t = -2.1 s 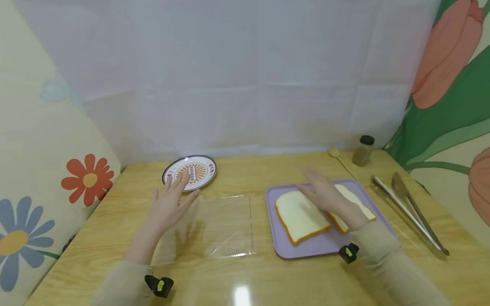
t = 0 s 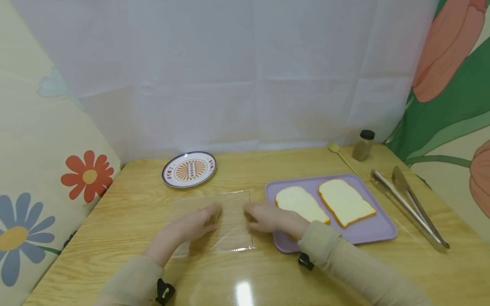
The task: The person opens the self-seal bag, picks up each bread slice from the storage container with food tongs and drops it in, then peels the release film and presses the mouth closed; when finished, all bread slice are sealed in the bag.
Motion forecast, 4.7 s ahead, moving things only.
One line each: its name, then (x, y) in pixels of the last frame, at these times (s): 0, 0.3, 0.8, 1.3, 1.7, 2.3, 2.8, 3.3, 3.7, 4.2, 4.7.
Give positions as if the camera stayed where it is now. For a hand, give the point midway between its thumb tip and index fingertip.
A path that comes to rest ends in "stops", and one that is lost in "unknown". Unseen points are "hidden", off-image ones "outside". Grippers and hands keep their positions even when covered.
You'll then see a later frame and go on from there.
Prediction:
left hand: (204, 217) (199, 221) (196, 221) (199, 224) (199, 223) (196, 217) (203, 221) (201, 217) (201, 215) (203, 209) (203, 197)

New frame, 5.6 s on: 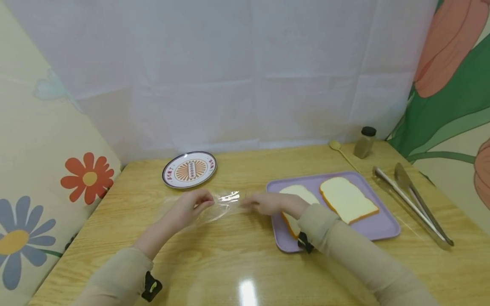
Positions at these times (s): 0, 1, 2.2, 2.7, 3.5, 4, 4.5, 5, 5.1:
clear self-seal plastic bag: (204, 215) (203, 218) (209, 224) (205, 220) (208, 220) stops
left hand: (199, 203) (200, 202) (196, 208) (199, 203) (188, 212) (187, 209) (184, 209) (182, 210) (180, 211)
right hand: (230, 205) (207, 214) (208, 228) (211, 225) (214, 219) (217, 220) stops

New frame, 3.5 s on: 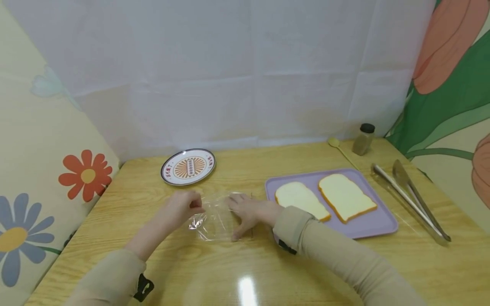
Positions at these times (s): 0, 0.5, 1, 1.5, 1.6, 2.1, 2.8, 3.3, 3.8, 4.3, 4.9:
left hand: (187, 210) (185, 207) (183, 207) (181, 208) (178, 209) (177, 206) (177, 210) (176, 207) stops

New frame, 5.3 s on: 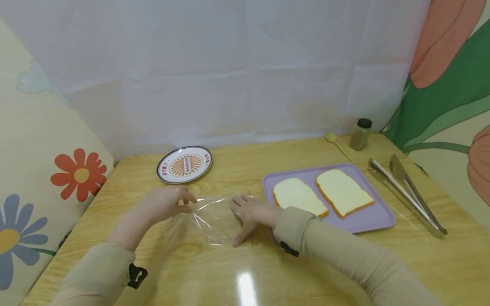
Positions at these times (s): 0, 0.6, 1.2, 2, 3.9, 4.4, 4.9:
left hand: (179, 207) (199, 205) (202, 208) (202, 208) (191, 199) stops
right hand: (216, 219) (215, 220) (216, 220) (215, 220) (401, 190) unknown

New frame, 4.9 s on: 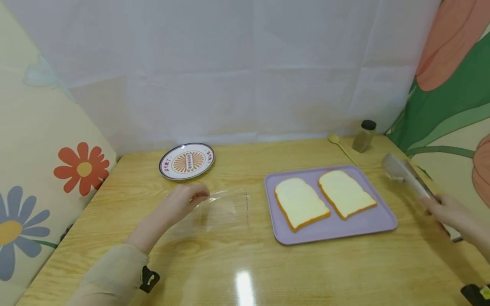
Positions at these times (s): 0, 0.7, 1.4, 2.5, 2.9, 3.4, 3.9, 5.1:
metal food tongs: (420, 194) (426, 236) (414, 244) (396, 235) (386, 226) (375, 215) (375, 213) (321, 213)
bread slice: (347, 193) (347, 193) (347, 193) (341, 187) (342, 187) (343, 186) (343, 184) (276, 202)
right hand: (403, 203) (417, 243) (400, 249) (378, 242) (373, 236) (361, 222) (360, 220) (309, 216)

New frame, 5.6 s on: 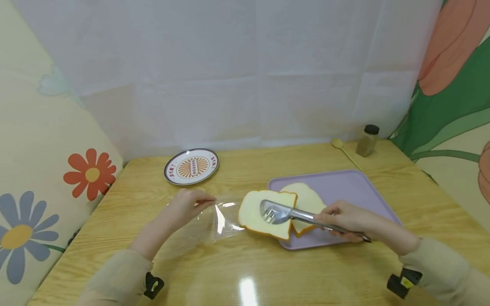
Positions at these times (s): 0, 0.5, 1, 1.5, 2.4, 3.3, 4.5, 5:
metal food tongs: (312, 219) (307, 223) (303, 221) (296, 219) (292, 218) (287, 217) (277, 219) (280, 218)
bread slice: (267, 213) (262, 222) (258, 220) (252, 218) (247, 216) (243, 216) (235, 220) (237, 217)
left hand: (199, 201) (201, 201) (203, 203) (207, 205) stops
right hand: (302, 223) (296, 226) (293, 224) (286, 222) (283, 222) (276, 222) (266, 222) (269, 222)

